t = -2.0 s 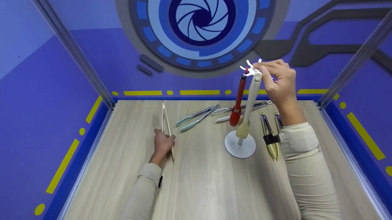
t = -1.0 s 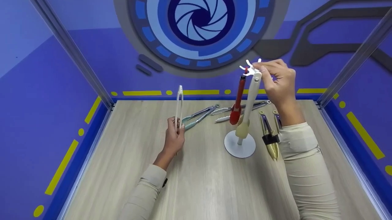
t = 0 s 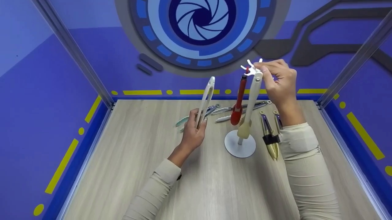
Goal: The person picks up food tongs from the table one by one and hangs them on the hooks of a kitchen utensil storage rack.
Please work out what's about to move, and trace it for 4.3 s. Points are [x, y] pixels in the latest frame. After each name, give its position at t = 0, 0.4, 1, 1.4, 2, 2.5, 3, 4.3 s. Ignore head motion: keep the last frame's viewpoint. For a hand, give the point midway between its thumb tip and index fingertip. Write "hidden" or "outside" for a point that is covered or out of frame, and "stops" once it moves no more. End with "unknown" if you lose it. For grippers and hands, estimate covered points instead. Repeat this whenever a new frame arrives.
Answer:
cream tongs with beige tips: [205, 104] [211, 101] [223, 99] [229, 96] [232, 95] [234, 95] [236, 97] [239, 97]
left hand: [207, 118] [212, 115] [222, 113] [226, 111] [228, 110] [230, 110] [232, 110] [241, 110]

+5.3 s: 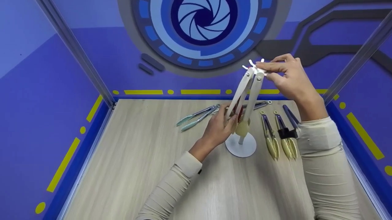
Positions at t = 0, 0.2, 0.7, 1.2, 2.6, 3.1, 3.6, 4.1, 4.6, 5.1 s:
cream tongs with beige tips: [239, 99] [240, 99] [258, 108] stops
left hand: [237, 112] [229, 114] [214, 122] [209, 121] [202, 122] [200, 121] stops
right hand: [264, 71] [264, 72] [265, 71] [265, 67] [255, 74] [259, 75] stops

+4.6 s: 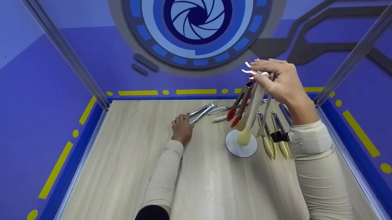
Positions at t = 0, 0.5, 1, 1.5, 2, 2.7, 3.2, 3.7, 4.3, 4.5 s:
steel tongs with teal tips: [197, 116] [197, 116] [197, 117] [196, 112] [206, 107] [219, 98] [223, 98] [224, 99] stops
left hand: [194, 121] [194, 122] [191, 125] [192, 121] [203, 119] [216, 111] [219, 111] [220, 112] [221, 113] [223, 116]

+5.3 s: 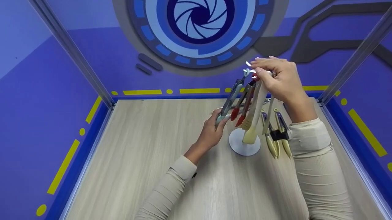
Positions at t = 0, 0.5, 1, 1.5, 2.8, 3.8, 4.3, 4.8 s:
steel tongs with teal tips: [231, 100] [232, 100] [233, 100] [235, 100] [237, 100] stops
left hand: [229, 117] [231, 117] [233, 116] [234, 116] [235, 115] [219, 120] [205, 125] [251, 97]
right hand: [255, 70] [255, 70] [255, 69] [255, 69] [255, 69] [296, 63] [304, 101] [304, 117]

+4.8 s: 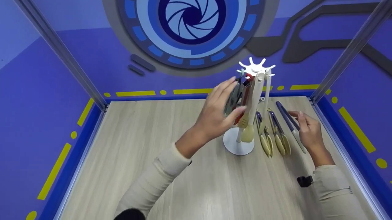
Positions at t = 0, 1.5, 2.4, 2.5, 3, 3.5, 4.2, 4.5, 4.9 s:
steel tongs with white tips: [213, 111] [213, 111] [213, 111] [213, 111] [213, 111] [213, 111] [213, 111] [213, 111] [253, 99]
left hand: [244, 97] [269, 76] [270, 77] [270, 76] [262, 79] stops
right hand: [296, 115] [283, 121] [275, 118] [273, 119] [270, 117] [266, 117] [246, 117] [240, 116] [235, 114]

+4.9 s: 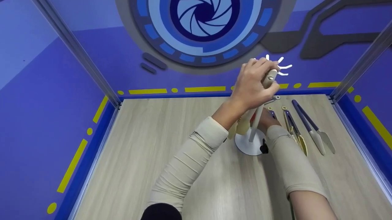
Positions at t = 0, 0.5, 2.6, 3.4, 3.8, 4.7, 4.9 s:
steel tongs with white tips: [268, 101] [268, 105] hidden [275, 83] [279, 83] [284, 82] [284, 82]

